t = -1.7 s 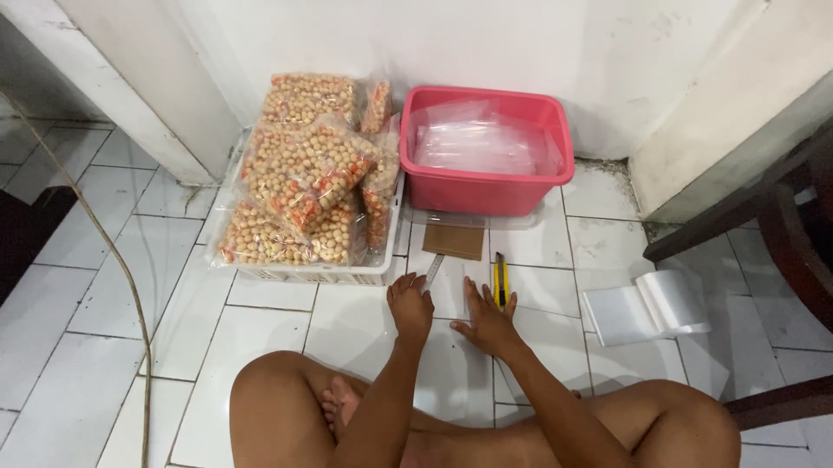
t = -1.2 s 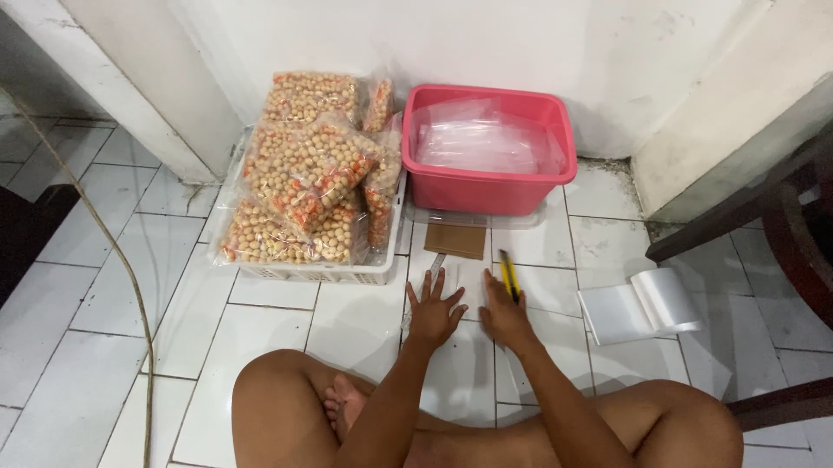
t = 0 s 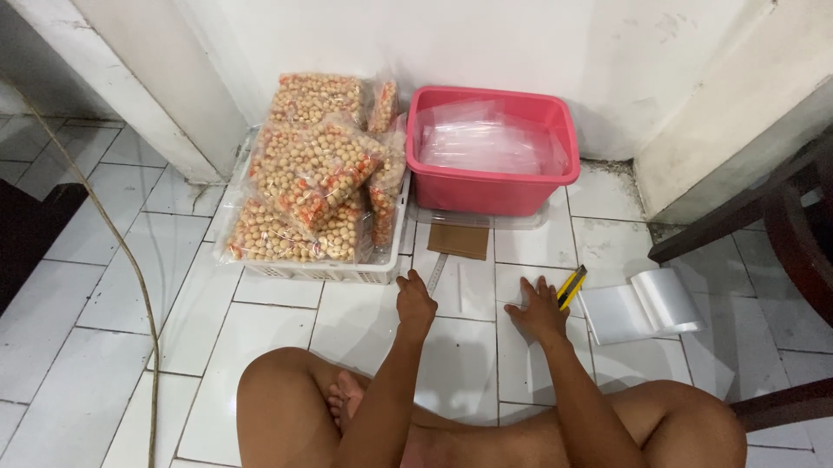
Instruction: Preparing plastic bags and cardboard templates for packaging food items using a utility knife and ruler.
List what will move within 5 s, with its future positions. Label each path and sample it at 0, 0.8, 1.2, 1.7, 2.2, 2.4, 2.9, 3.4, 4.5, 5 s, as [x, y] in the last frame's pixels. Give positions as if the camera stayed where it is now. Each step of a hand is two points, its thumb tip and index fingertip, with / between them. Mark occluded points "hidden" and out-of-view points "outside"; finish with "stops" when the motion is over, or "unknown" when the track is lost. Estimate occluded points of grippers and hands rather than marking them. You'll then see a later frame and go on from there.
yellow utility knife: [571, 287] [571, 287] [571, 287] [571, 287] [571, 287] [571, 287] [567, 284] [584, 273] [576, 270] [576, 270]
metal ruler: [429, 285] [430, 292] [431, 296] [471, 286] [521, 283] [537, 278] [543, 288] [591, 292] [489, 308] [478, 307]
roll of clear plastic: [649, 306] [649, 306] [649, 306] [649, 306] [649, 306] [649, 306] [649, 306] [653, 311] [625, 306] [625, 306]
left hand: [423, 300]/[414, 282] [424, 296]/[419, 297] [424, 302]/[420, 301] [469, 289]/[465, 287] [501, 339]/[492, 307] [496, 333]/[478, 299] [481, 318]/[460, 291] [475, 317]/[448, 290] [453, 300]/[434, 277] [453, 304]/[435, 278]
right hand: [508, 303]/[524, 279] [507, 304]/[523, 280] [508, 303]/[524, 279] [477, 304]/[477, 294] [513, 290]/[503, 297] [534, 284]/[527, 294] [520, 305]/[537, 307] [559, 307]/[586, 310] [491, 314]/[492, 299] [474, 314]/[482, 290]

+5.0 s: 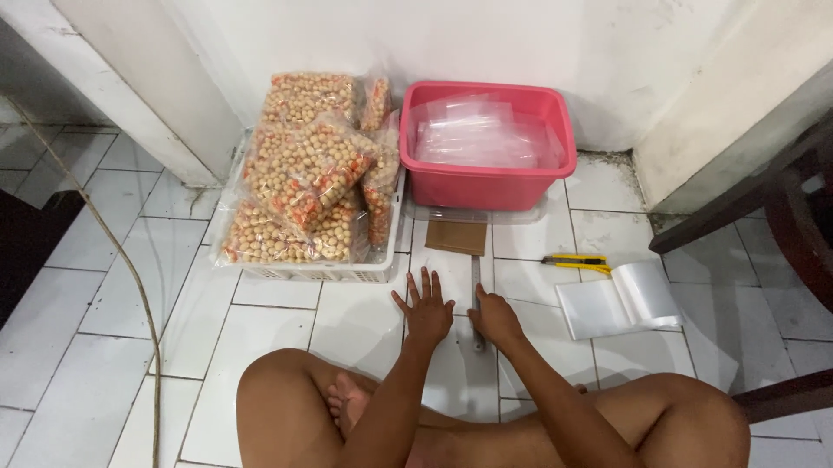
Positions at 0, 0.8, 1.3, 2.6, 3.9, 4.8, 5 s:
yellow utility knife: [577, 263] [577, 263] [577, 263] [577, 263] [495, 273] [487, 278] [491, 299]
left hand: [450, 300]/[433, 275] [447, 306]/[452, 279] [474, 299]/[480, 275] [480, 318]/[477, 274] [478, 324]/[476, 279] stops
right hand: [471, 310]/[480, 285] [504, 303]/[518, 279] [540, 295]/[551, 272] [485, 297]/[485, 270] [496, 284]/[501, 273] [494, 288]/[492, 280] [496, 311]/[495, 301]

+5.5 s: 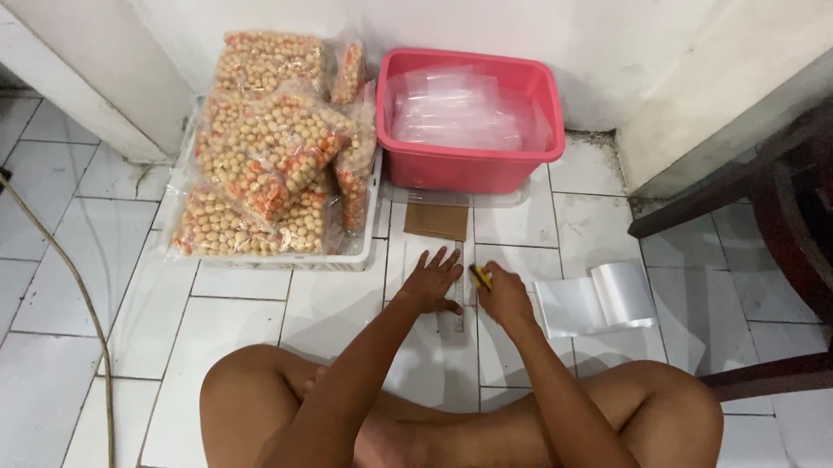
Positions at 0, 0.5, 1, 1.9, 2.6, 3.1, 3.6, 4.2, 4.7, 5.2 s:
yellow utility knife: [483, 278] [471, 265] [478, 296] [475, 300] [472, 256] [473, 311] [507, 265] [512, 257] [516, 255] [526, 257]
clear plastic bag: [435, 269] [433, 270] [433, 270] [433, 269] [433, 268] [434, 270] [435, 268] [429, 268] [430, 254] [455, 255]
left hand: [464, 312]/[458, 271] [461, 311]/[456, 273] [462, 313]/[458, 273] [460, 310]/[460, 270] [461, 313]/[458, 273] [462, 312]/[457, 274] [464, 307]/[456, 272] [417, 274]/[401, 274] [412, 251]/[422, 247] [428, 254]/[435, 254]
right hand: [484, 289]/[485, 276] [477, 273]/[477, 261] [483, 303]/[483, 292] [481, 310]/[479, 295] [475, 265]/[475, 254] [480, 322]/[477, 309] [508, 279]/[507, 265] [498, 284]/[504, 261] [490, 279]/[501, 254] [480, 254]/[479, 246]

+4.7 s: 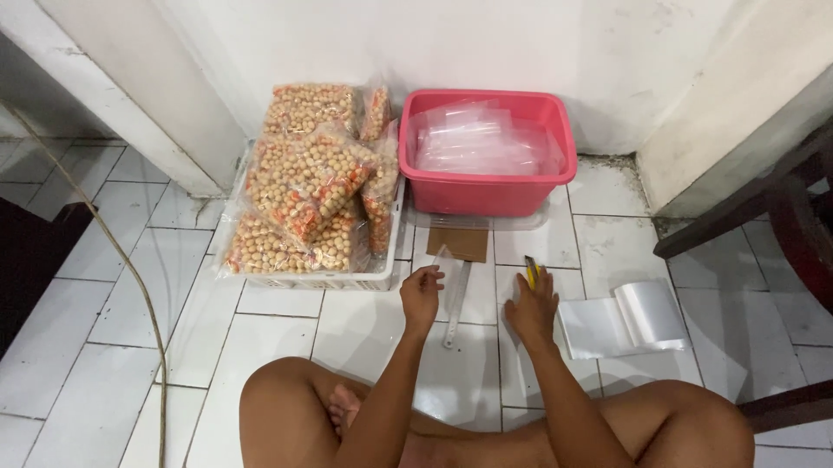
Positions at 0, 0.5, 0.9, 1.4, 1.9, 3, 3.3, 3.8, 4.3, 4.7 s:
clear plastic bag: [449, 276] [472, 276] [481, 275] [483, 274] [483, 280] [482, 275] [481, 276] [478, 283] stops
left hand: [432, 272]/[441, 268] [446, 275]/[453, 274] [453, 276]/[454, 274] [451, 275]/[453, 276] [456, 280]/[454, 282] [455, 277]/[455, 283] [454, 277]/[455, 280] [454, 282]/[455, 282] [472, 290]/[467, 281] [470, 291]/[461, 285]
right hand: [510, 301]/[520, 276] [497, 275]/[497, 268] [508, 275]/[512, 274] [511, 274]/[514, 274] [514, 275]/[513, 275] [505, 280]/[509, 277] [502, 277]/[510, 273] [502, 280]/[514, 268] [484, 292]/[494, 275] [487, 291]/[494, 282]

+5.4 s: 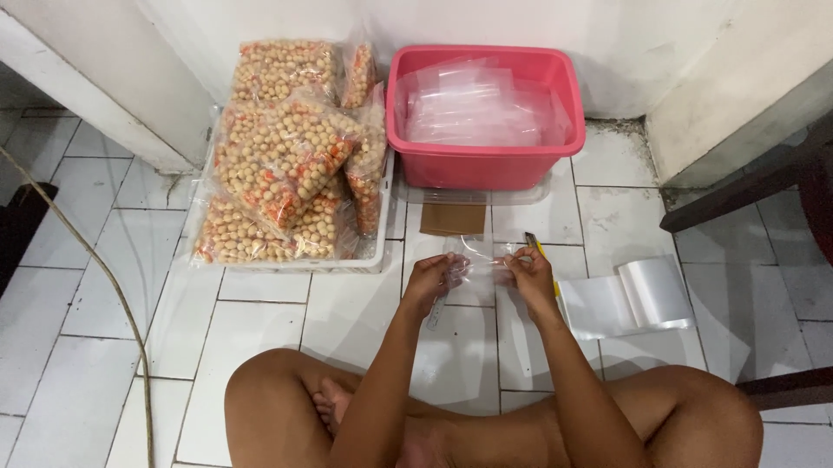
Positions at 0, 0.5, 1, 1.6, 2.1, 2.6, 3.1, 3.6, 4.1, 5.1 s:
left hand: [451, 254]/[461, 258] [463, 257]/[459, 263] [450, 251]/[455, 255] [447, 247]/[452, 256] [462, 260]/[464, 257] [462, 267]/[462, 261] [455, 275]/[453, 271] [461, 270]/[458, 271] [467, 266]/[460, 244] [459, 251]/[460, 265]
right hand: [509, 256]/[517, 253] [498, 258]/[511, 255] [506, 252]/[512, 256] [517, 245]/[513, 248] [518, 242]/[507, 239] [516, 242]/[494, 245] [487, 263]/[480, 262] [487, 263]/[481, 260] [498, 253]/[486, 258] [507, 250]/[499, 273]

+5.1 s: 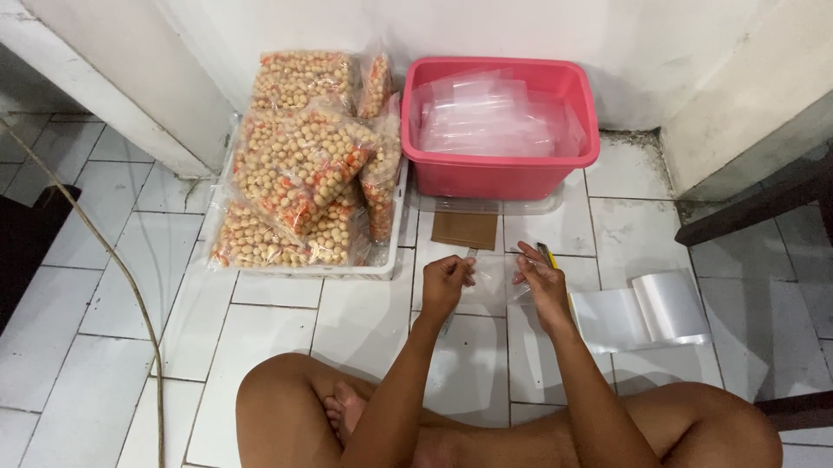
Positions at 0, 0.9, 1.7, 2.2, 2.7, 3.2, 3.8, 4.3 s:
clear plastic bag: [493, 277] [486, 285] [485, 269] [489, 273] [487, 271] [489, 265] [493, 260] [502, 246]
left hand: [472, 260]/[472, 273] [478, 268]/[480, 271] [481, 273]/[478, 266] [482, 274]/[477, 264] [486, 277]/[478, 267] [473, 263]/[464, 257] [466, 257]/[460, 254] [459, 252]/[453, 240]
right hand: [521, 259]/[512, 283] [503, 270]/[497, 267] [499, 278]/[506, 252] [500, 278]/[509, 253] [494, 281]/[502, 262] [509, 270]/[519, 260] [517, 267]/[534, 250] [532, 260]/[549, 246]

